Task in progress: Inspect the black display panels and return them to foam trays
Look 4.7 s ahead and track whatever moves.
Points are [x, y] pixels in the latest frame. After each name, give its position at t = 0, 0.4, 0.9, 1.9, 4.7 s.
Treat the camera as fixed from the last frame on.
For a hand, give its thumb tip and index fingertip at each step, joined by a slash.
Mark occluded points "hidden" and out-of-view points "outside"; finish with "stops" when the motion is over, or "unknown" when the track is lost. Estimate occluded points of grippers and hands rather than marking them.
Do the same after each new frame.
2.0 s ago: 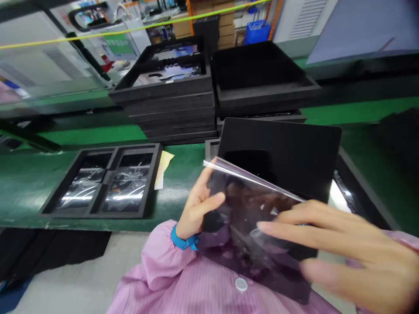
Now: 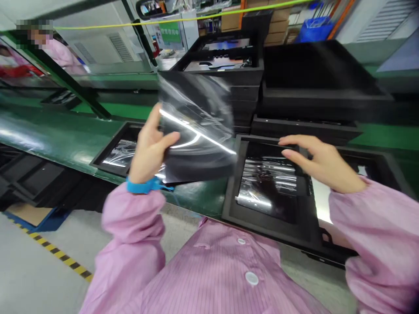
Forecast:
black display panel with film: [196, 128] [158, 148] [159, 152] stops
black display panel with film: [270, 183] [270, 183] [270, 183] [270, 170] [325, 180]
yellow sticker sheet: [191, 151] [191, 151] [191, 149] [207, 159] [226, 155]
left hand: [185, 135]/[168, 100] [165, 155]/[172, 139] [180, 159]/[174, 155] [215, 173]/[212, 163] [244, 151]/[250, 131]
right hand: [281, 152]/[275, 145] [238, 181]/[235, 182] [185, 174]/[183, 165] [253, 211]/[236, 196] [362, 123]/[367, 149]

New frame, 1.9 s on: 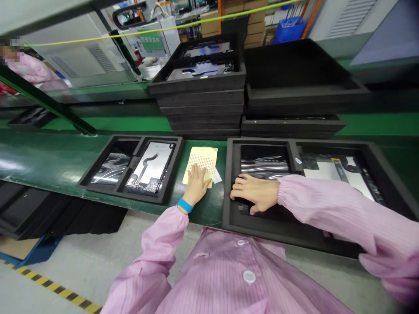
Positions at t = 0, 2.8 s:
black display panel with film: [264, 174] [317, 190]
yellow sticker sheet: [201, 166] [218, 166]
left hand: [211, 179]/[207, 169] [235, 159]/[239, 139]
right hand: [253, 216]/[234, 202] [347, 125]/[355, 150]

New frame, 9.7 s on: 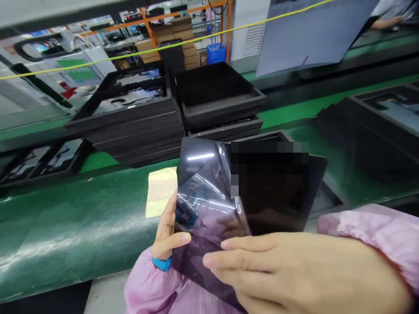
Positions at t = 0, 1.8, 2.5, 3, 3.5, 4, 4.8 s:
black display panel with film: [245, 214] [239, 193] [229, 195] [218, 191] [229, 195] [229, 195] hidden
black display panel with film: hidden hidden hidden [276, 170] [312, 163] [237, 169] [246, 207]
left hand: [192, 229]/[179, 184] [184, 177]/[187, 148] [191, 168]/[201, 160] [206, 184]/[200, 169] [223, 192]/[208, 166] [230, 195]/[224, 174] [206, 204]/[186, 169]

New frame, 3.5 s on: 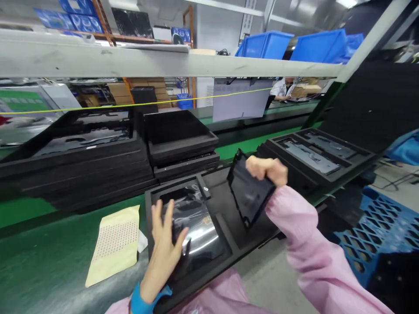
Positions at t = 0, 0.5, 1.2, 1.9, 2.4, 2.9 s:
black display panel with film: [249, 188] [197, 199] [203, 235] [181, 244] [183, 233] [184, 238]
left hand: [185, 225]/[171, 200] [190, 226]/[185, 206] [162, 240]/[145, 206] [149, 236]/[148, 212] unknown
right hand: [263, 163]/[249, 176] [232, 146]/[217, 148] [232, 197]/[231, 215] [231, 238]/[205, 249] [225, 241]/[222, 230] [219, 256]/[218, 245]

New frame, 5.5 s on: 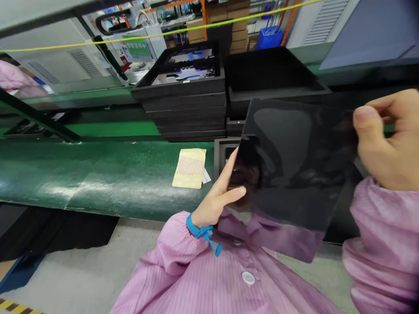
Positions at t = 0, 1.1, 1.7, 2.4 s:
black display panel with film: [291, 174] [266, 200] [287, 198] [351, 184]
left hand: [249, 186]/[240, 147] [225, 197]/[220, 171] [228, 198]/[221, 170] [252, 180]/[252, 159]
right hand: [356, 110]/[356, 115] [253, 251]/[254, 265] [256, 235]/[267, 242] [383, 173]/[383, 156]

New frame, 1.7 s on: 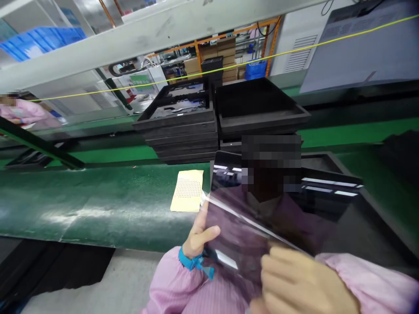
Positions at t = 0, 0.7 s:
black display panel with film: [275, 222] [343, 202]
left hand: [219, 224]/[213, 193] [244, 202]/[243, 181]
right hand: [245, 266]/[259, 273] [368, 190]/[366, 173]

